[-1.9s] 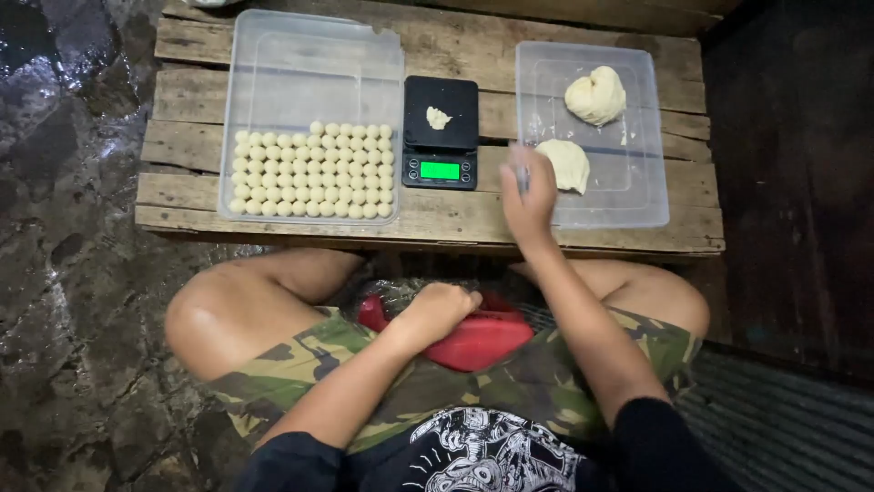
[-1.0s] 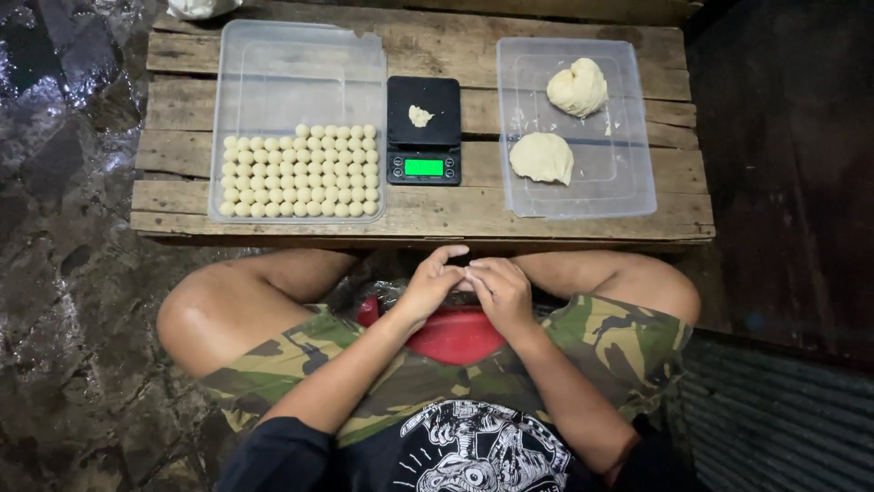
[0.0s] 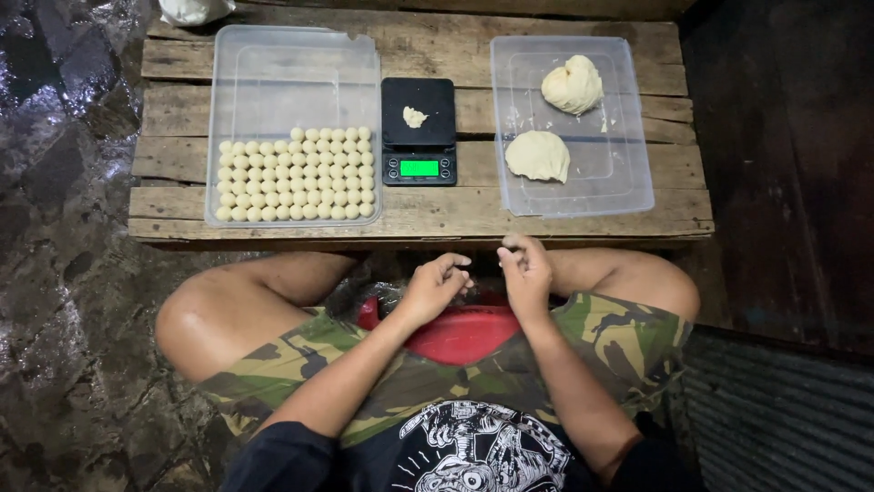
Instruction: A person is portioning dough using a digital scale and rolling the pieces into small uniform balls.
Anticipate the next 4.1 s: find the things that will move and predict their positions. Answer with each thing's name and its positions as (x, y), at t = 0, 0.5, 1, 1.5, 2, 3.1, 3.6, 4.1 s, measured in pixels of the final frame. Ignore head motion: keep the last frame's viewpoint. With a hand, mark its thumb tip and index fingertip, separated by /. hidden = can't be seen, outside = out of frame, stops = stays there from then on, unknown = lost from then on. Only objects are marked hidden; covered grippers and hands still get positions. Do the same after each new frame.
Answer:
left hand: (465, 276)/(470, 264) (471, 287)/(475, 281) (402, 130)/(395, 107) (420, 115)/(415, 106) (481, 224)/(473, 211) (446, 310)/(484, 252) (459, 315)/(487, 264) (437, 299)/(481, 252)
right hand: (504, 248)/(506, 245) (495, 254)/(496, 241) (494, 252)/(494, 240) (491, 254)/(489, 243) (496, 269)/(510, 235) (497, 318)/(512, 280) (467, 314)/(492, 289) (466, 342)/(491, 283)

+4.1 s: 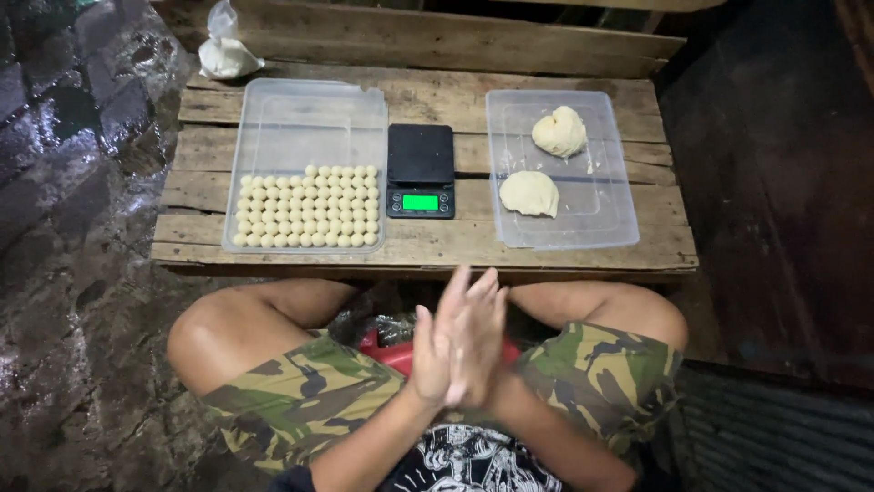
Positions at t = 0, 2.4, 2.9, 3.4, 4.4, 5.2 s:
small dough piece: hidden (460, 341) hidden hidden hidden (261, 187)
left hand: (429, 311)/(471, 270) (459, 321)/(460, 276) (419, 348)/(443, 282) (447, 378)/(457, 312) (440, 381)/(447, 331) (274, 187)/(258, 179)
right hand: (455, 352)/(478, 295) (459, 365)/(481, 292) (447, 366)/(470, 285) (451, 360)/(471, 280) (443, 326)/(470, 302) (489, 289)/(497, 260)

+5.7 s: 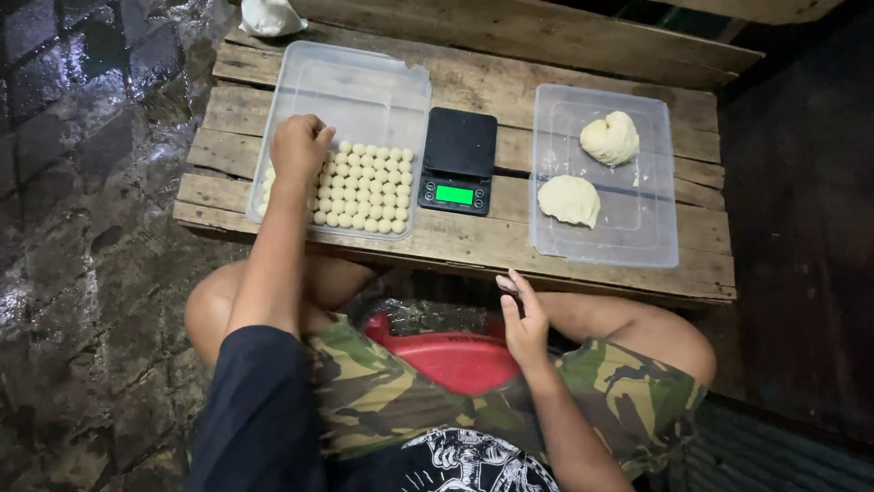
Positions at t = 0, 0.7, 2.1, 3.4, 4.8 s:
left hand: (331, 130)/(323, 133) (357, 162)/(340, 134) (566, 259)/(559, 248) (566, 258)/(558, 247) (520, 278)/(520, 269)
right hand: (507, 295)/(512, 270) (507, 293)/(508, 268) (585, 230)/(585, 218) (590, 225)/(601, 218) (543, 279)/(548, 251)

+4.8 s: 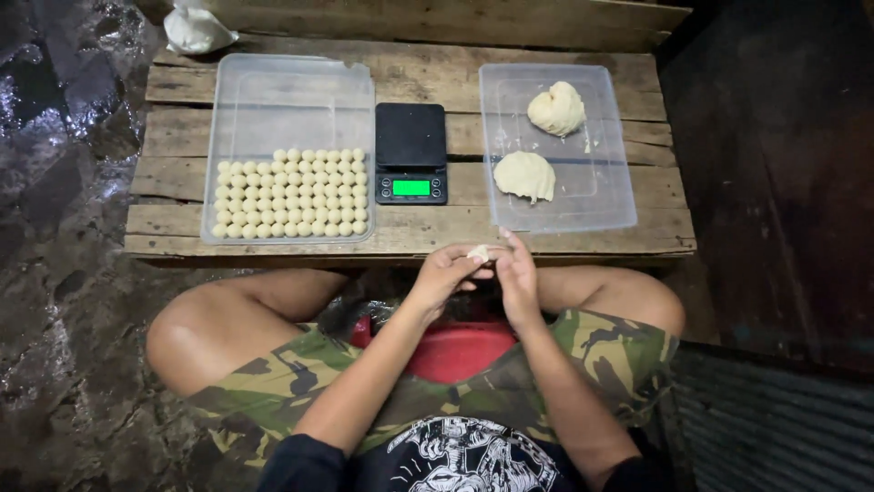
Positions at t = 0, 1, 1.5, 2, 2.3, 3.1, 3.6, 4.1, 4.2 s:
small dough piece: (479, 253) (410, 139) (403, 149) (403, 149) (403, 149) (403, 149) hidden hidden hidden
left hand: (482, 259)/(483, 250) (419, 154)/(412, 145) (429, 311)/(424, 317) (423, 312)/(425, 306) (425, 315)/(425, 308) (429, 243)/(431, 234) (408, 149)/(404, 147) (497, 295)/(507, 291) (463, 306)/(473, 263)
right hand: (504, 256)/(506, 229) (539, 238)/(551, 218) (530, 238)/(547, 222) (508, 245)/(522, 237) (505, 243)/(517, 236) (489, 253)/(498, 249) (504, 245)/(501, 238) (489, 304)/(503, 244) (438, 310)/(478, 250)

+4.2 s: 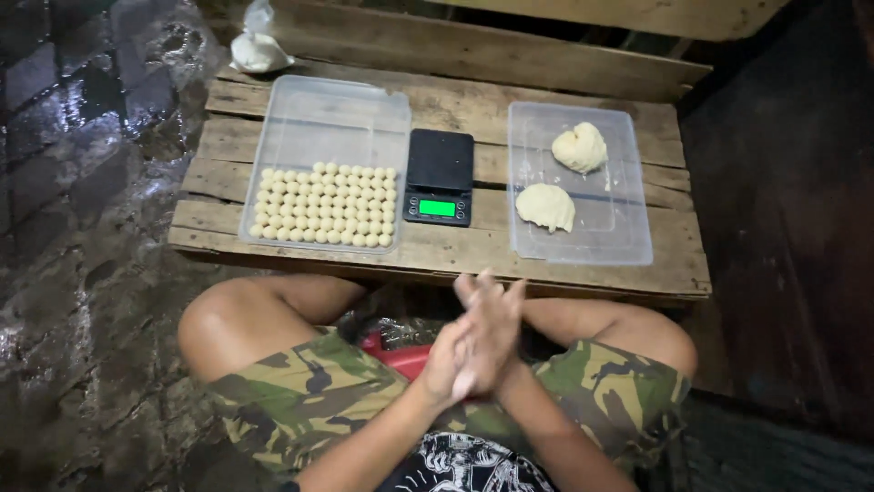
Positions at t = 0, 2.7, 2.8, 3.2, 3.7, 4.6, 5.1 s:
left hand: (481, 313)/(494, 274) (485, 315)/(496, 291) (490, 314)/(497, 280) (474, 316)/(481, 280) (448, 300)/(488, 301) (452, 302)/(475, 287) (462, 302)/(470, 284)
right hand: (457, 316)/(499, 262) (474, 356)/(498, 289) (477, 326)/(508, 276) (471, 330)/(501, 276) (418, 367)/(431, 317) (458, 340)/(476, 294) (434, 364)/(446, 314)

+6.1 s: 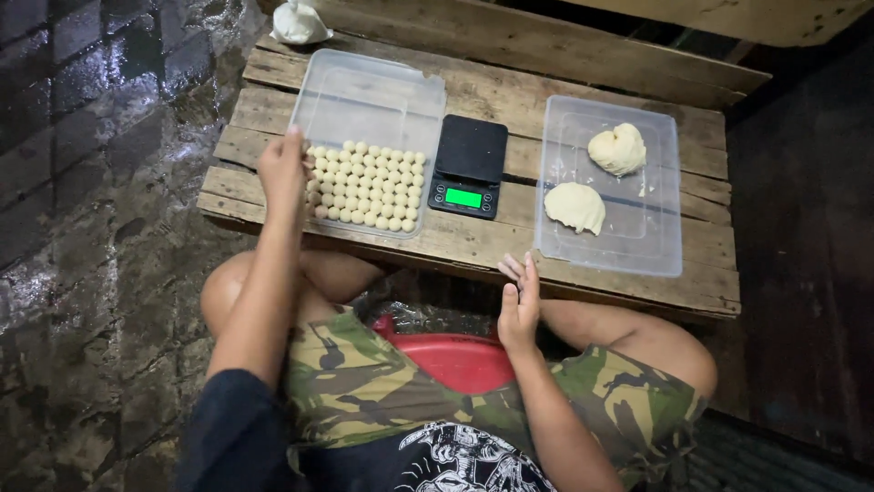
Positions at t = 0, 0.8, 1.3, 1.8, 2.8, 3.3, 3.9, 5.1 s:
small dough piece: hidden hidden hidden hidden hidden hidden (606, 253) (522, 278)
left hand: (297, 132)/(306, 151) (352, 159)/(344, 133) (485, 261)/(473, 258) (557, 257)/(548, 255) (560, 256)/(553, 248) (560, 258)/(552, 249) (561, 258)/(553, 247) (527, 278)/(520, 273)
right hand: (511, 286)/(529, 256) (503, 283)/(514, 255) (505, 277)/(521, 257) (574, 234)/(587, 213) (571, 239)/(570, 229) (576, 226)/(576, 223) (615, 247)/(613, 247) (538, 278)/(544, 272)

